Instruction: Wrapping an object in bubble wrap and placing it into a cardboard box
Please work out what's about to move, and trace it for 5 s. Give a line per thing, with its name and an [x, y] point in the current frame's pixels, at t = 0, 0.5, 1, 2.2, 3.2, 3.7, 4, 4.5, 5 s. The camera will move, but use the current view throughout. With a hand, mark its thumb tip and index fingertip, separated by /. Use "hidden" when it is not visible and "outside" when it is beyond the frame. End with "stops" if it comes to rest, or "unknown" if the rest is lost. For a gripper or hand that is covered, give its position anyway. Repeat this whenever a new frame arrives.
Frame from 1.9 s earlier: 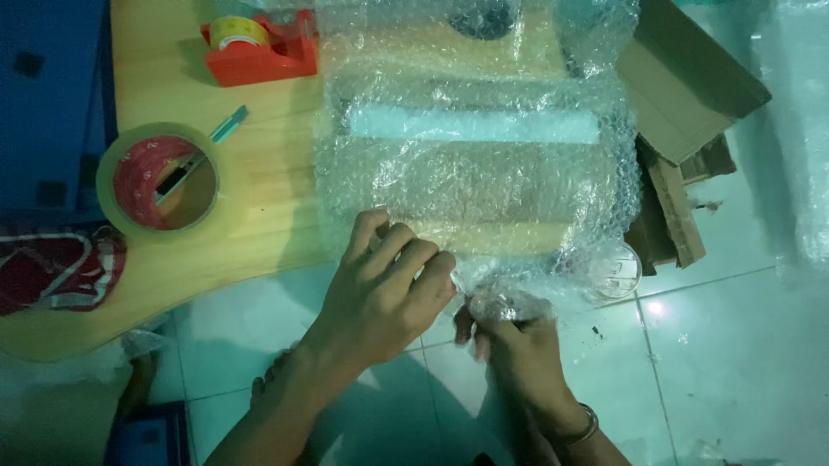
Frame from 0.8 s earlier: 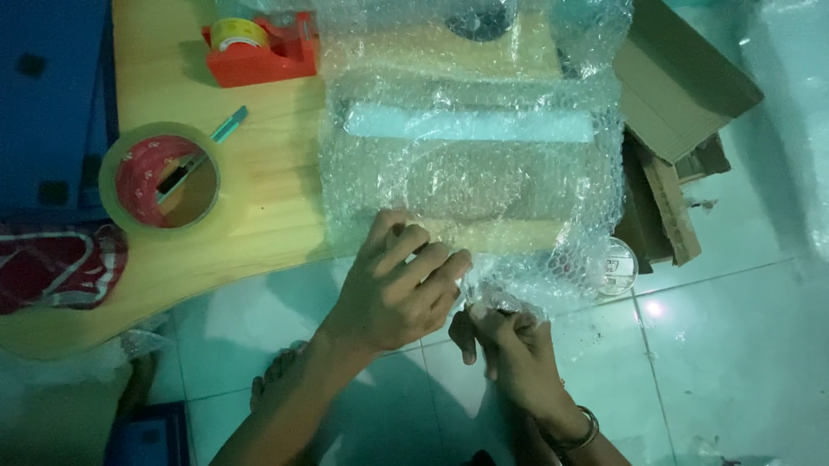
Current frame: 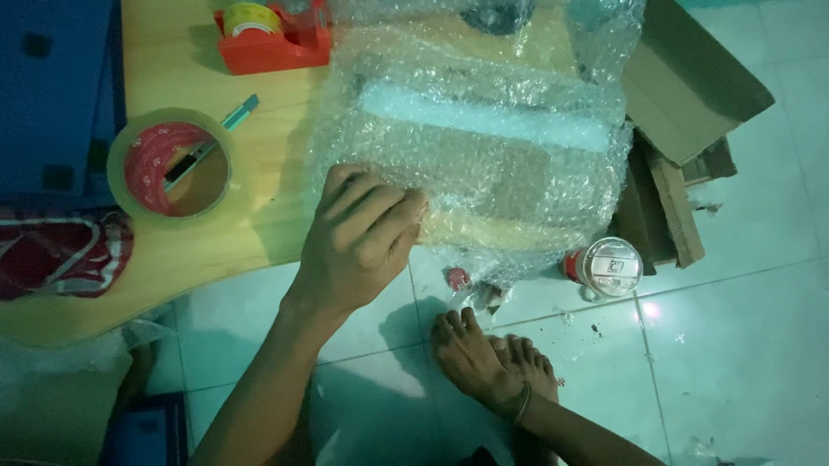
clear bubble wrap sheet: [477, 145] [473, 146] [475, 154] [483, 162] [475, 161] [469, 160] [474, 160] [472, 160] [463, 155]
left hand: [417, 208]/[422, 198] [413, 252]/[444, 198] [416, 298]/[474, 262] [518, 312]/[532, 303] [522, 320]/[522, 315] [527, 309]/[529, 308] [536, 333]/[547, 300] [520, 311]/[529, 310] [553, 289]/[555, 290]
right hand: [443, 347]/[448, 337] [443, 321]/[457, 313] [488, 311]/[477, 326] [540, 336]/[575, 346] [516, 333]/[573, 339] [526, 329]/[576, 329] [524, 343]/[586, 329] [547, 344]/[576, 331] [533, 355]/[559, 365]

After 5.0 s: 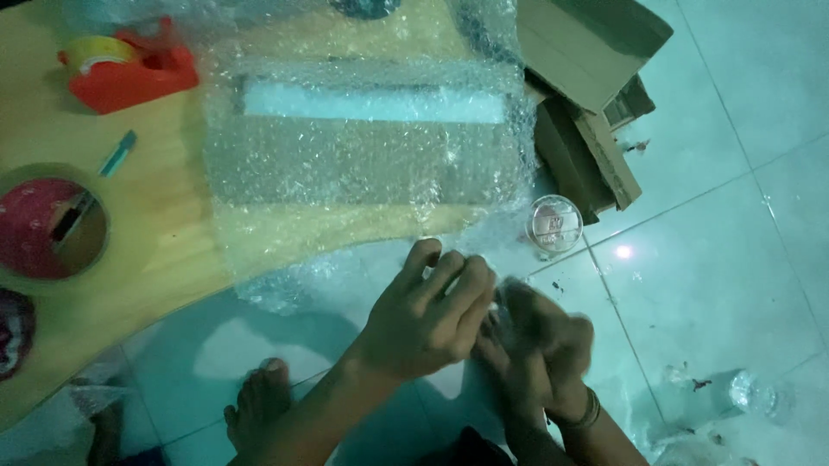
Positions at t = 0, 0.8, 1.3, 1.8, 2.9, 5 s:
clear bubble wrap sheet: [370, 153] [381, 143] [386, 138] [373, 135] [333, 50] [342, 66]
left hand: [485, 273]/[487, 274] [415, 238]/[422, 232] [468, 308]/[457, 273] outside outside [330, 137]/[345, 63]
right hand: [483, 342]/[511, 346] [447, 350]/[436, 321] [454, 349]/[446, 340] [543, 171]/[567, 155] [484, 10]/outside unknown

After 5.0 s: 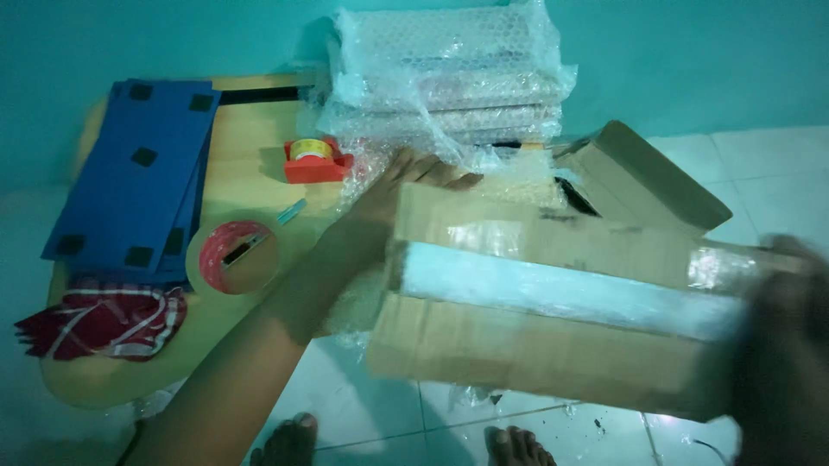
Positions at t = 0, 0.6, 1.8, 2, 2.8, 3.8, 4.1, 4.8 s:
clear bubble wrap sheet: [447, 179] [470, 187] [440, 197] [440, 197] [442, 219] [434, 209] [435, 209] [438, 200]
flat cardboard package with white foam strip: hidden [448, 274] [451, 266] [456, 266] [445, 275] [433, 271] [434, 271] [436, 257]
left hand: [427, 226]/[453, 178] [435, 169]/[447, 165] [439, 326]/[444, 235] [444, 318]/[443, 227] [381, 334]/[389, 325] [374, 288]/[366, 284] [380, 279]/[369, 302] [385, 274]/[393, 275]

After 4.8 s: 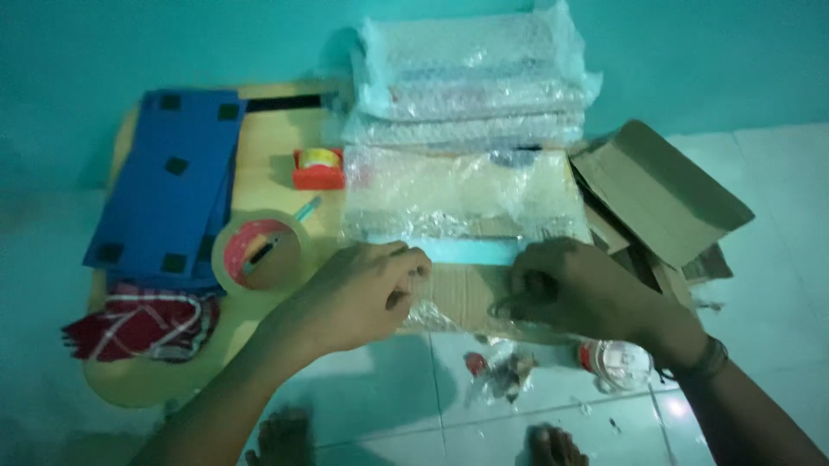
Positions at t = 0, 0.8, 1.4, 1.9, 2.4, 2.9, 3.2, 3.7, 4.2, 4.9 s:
red tape dispenser with yellow roll: [323, 170] [323, 170] [323, 170] [259, 142] [395, 289] [402, 289] [400, 280] [397, 269] [402, 264] [363, 204]
small piece of clear tape: hidden hidden hidden hidden hidden hidden hidden hidden [465, 301] [488, 290]
left hand: [411, 290]/[418, 290] [427, 328]/[433, 313] [347, 257]/[342, 216] [237, 165]/[210, 122] [359, 304]/[377, 269] [367, 299]/[403, 274] [363, 279]/[398, 261] [345, 282]/[393, 236] [364, 280]/[394, 227] [347, 234]/[355, 173]
right hand: [513, 311]/[510, 278] [448, 345]/[467, 308] [435, 341]/[462, 301] [431, 330]/[456, 292] [443, 347]/[447, 286] [432, 325]/[436, 309] [455, 322]/[451, 335] [469, 322]/[475, 333] [467, 314]/[487, 322] [501, 300]/[497, 312]

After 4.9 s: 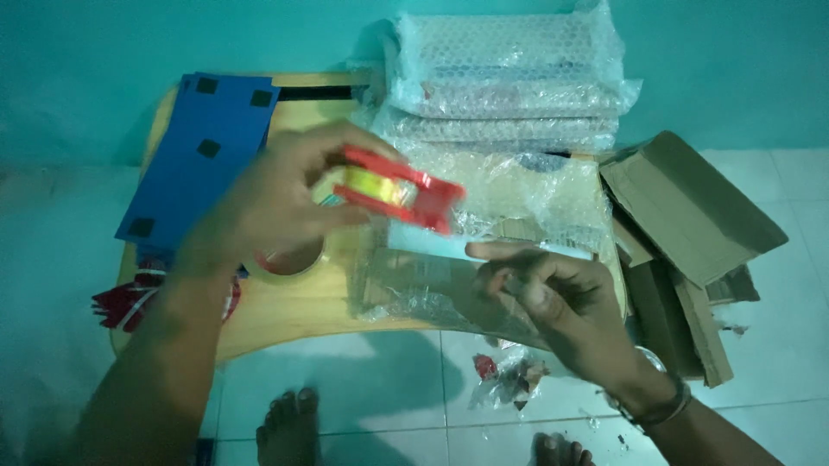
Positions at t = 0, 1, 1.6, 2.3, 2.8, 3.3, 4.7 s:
red tape dispenser with yellow roll: [395, 190] [307, 151] stops
small piece of clear tape: [516, 285] [473, 277] [436, 323] [444, 305] [443, 296] [449, 294] hidden
left hand: [376, 220]/[388, 159] [469, 292]/[465, 279] [445, 320]/[427, 318] [445, 299]/[442, 301] [437, 290]/[450, 237] [454, 284]/[450, 254] [338, 203]/[337, 194]
right hand: [529, 295]/[523, 308] [468, 315]/[463, 294] [456, 327]/[474, 278] [467, 318]/[472, 266] [470, 321]/[470, 259] [469, 315]/[471, 241] [483, 291]/[478, 255]

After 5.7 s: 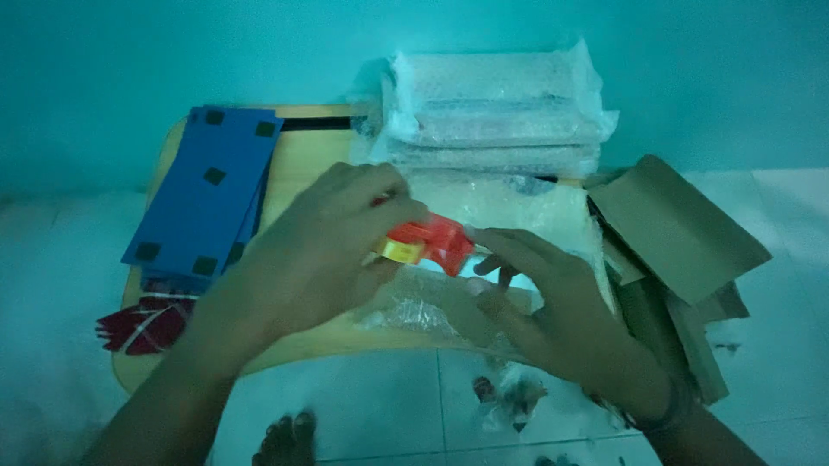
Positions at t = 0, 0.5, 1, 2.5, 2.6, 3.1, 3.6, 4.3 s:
red tape dispenser with yellow roll: [424, 242] [459, 258] [451, 255] [468, 270] [469, 270] [455, 249] [312, 176] [333, 183]
small piece of clear tape: hidden hidden hidden [521, 294] [522, 295] [557, 252] [541, 275] [512, 280]
left hand: [392, 266]/[420, 223] [423, 271]/[463, 242] [421, 277]/[452, 228] [439, 303]/[464, 246] [436, 304]/[464, 247] [430, 276]/[448, 223] [306, 198]/[301, 157] [502, 280]/[501, 279]
right hand: [481, 291]/[470, 234] [483, 307]/[482, 292] [509, 289]/[510, 295] [514, 297]/[520, 301] [516, 296]/[533, 305] [560, 259]/[554, 267] [544, 279]/[538, 276] [521, 309]/[514, 291]

